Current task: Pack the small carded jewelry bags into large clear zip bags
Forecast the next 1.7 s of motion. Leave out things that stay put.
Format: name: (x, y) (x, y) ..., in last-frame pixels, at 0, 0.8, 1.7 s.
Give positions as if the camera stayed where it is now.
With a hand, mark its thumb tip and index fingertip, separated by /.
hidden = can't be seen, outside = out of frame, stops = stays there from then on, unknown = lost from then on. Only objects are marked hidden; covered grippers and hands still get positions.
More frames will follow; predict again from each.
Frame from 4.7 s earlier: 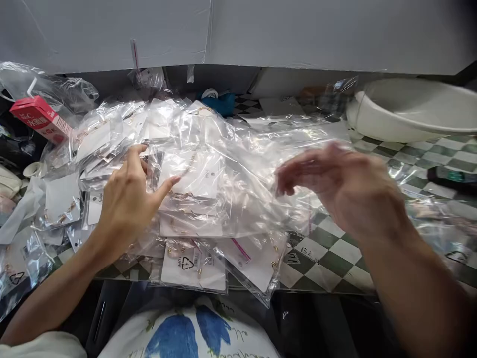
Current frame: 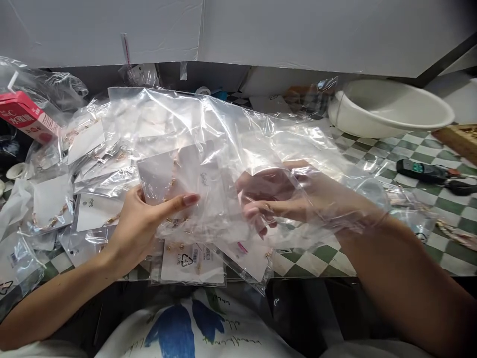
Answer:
large clear plastic bag with warning print: (238, 171) (243, 196) (247, 192)
stack of small carded jewelry bags: (186, 191) (193, 192) (200, 197)
left hand: (200, 201)/(180, 189) (189, 186)/(184, 192) (199, 192)/(193, 181)
right hand: (239, 211)/(236, 205) (226, 216)/(238, 214) (218, 220)/(231, 221)

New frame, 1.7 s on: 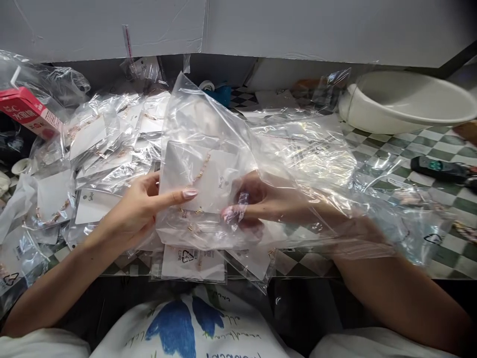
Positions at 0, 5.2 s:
large clear plastic bag with warning print: (250, 189) (280, 194)

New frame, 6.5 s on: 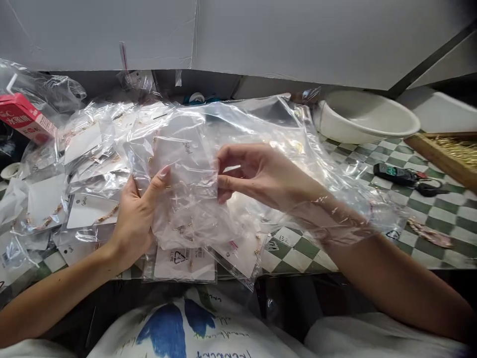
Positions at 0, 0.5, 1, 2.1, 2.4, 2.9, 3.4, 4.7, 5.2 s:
large clear plastic bag with warning print: (246, 179) (290, 188) (296, 108) (254, 154) (242, 149) (243, 144) (239, 154) (225, 184) (228, 190)
stack of small carded jewelry bags: (186, 189) (193, 205) (236, 184) (235, 208) (226, 201) (225, 204) (223, 207) (230, 227) (230, 226)
left hand: (172, 166)/(162, 164) (177, 164)/(173, 168) (197, 164)/(222, 186) (187, 135)/(201, 147) (205, 153)/(207, 158) (206, 147)/(214, 154) (197, 150)/(207, 151) (179, 135)/(185, 136) (177, 137)/(173, 121)

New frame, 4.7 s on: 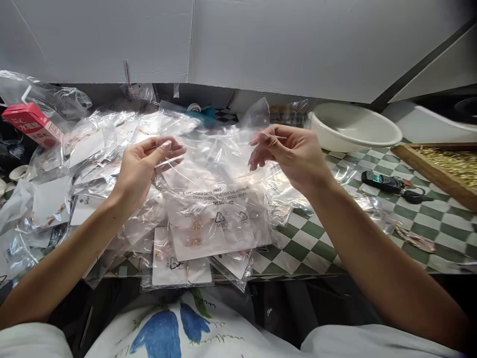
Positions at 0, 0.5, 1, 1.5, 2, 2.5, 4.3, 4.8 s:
large clear plastic bag with warning print: (216, 187) (218, 193) (214, 198) (215, 199) (215, 199) (214, 200) (213, 191) (211, 189)
left hand: (175, 143)/(180, 143) (173, 144)/(169, 130) (170, 156)/(170, 129) (165, 161)/(169, 130) (165, 160)/(168, 125) (162, 162)/(166, 126) (173, 153)/(170, 148) (170, 149)/(166, 145)
right hand: (253, 134)/(255, 146) (190, 133)/(173, 132) (165, 124)/(161, 134) (170, 125)/(164, 136) (173, 120)/(162, 121) (167, 120)/(164, 132) (284, 66)/(286, 74) unknown

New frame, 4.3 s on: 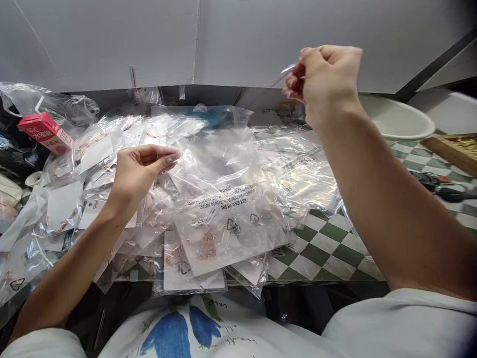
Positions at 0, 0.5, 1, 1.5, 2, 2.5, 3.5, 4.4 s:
large clear plastic bag with warning print: (224, 194) (222, 191) (219, 185) (230, 195) (244, 181) (239, 180) (232, 182) (224, 191)
stack of small carded jewelry bags: (231, 237) (227, 232) (224, 224) (235, 228) (242, 213) (242, 215) (230, 214) (228, 221)
left hand: (181, 156)/(178, 151) (178, 152)/(174, 148) (169, 138)/(173, 141) (189, 164)/(178, 160) (195, 187)/(195, 171) (192, 179)/(186, 176) (188, 167)/(186, 162) (189, 155)/(187, 135)

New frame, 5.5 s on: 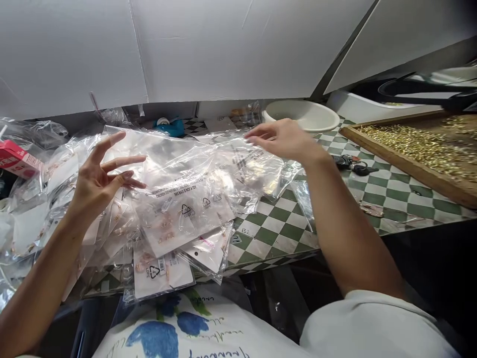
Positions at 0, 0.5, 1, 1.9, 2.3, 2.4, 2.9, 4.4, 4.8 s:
large clear plastic bag with warning print: (183, 194) (188, 192) (187, 193) (206, 217) (207, 215) (206, 209) (198, 212) (173, 217) (174, 215)
stack of small carded jewelry bags: (188, 221) (190, 219) (190, 223) (193, 222) (194, 218) (194, 213) (196, 221) (176, 224) (174, 219)
left hand: (140, 173)/(127, 133) (142, 172)/(137, 146) (130, 165)/(132, 164) (154, 226)/(149, 202) (154, 225)/(144, 187) (153, 224)/(143, 185) (155, 234)/(144, 186) unknown
right hand: (241, 137)/(239, 141) (220, 135)/(209, 149) (234, 142)/(222, 141) unknown

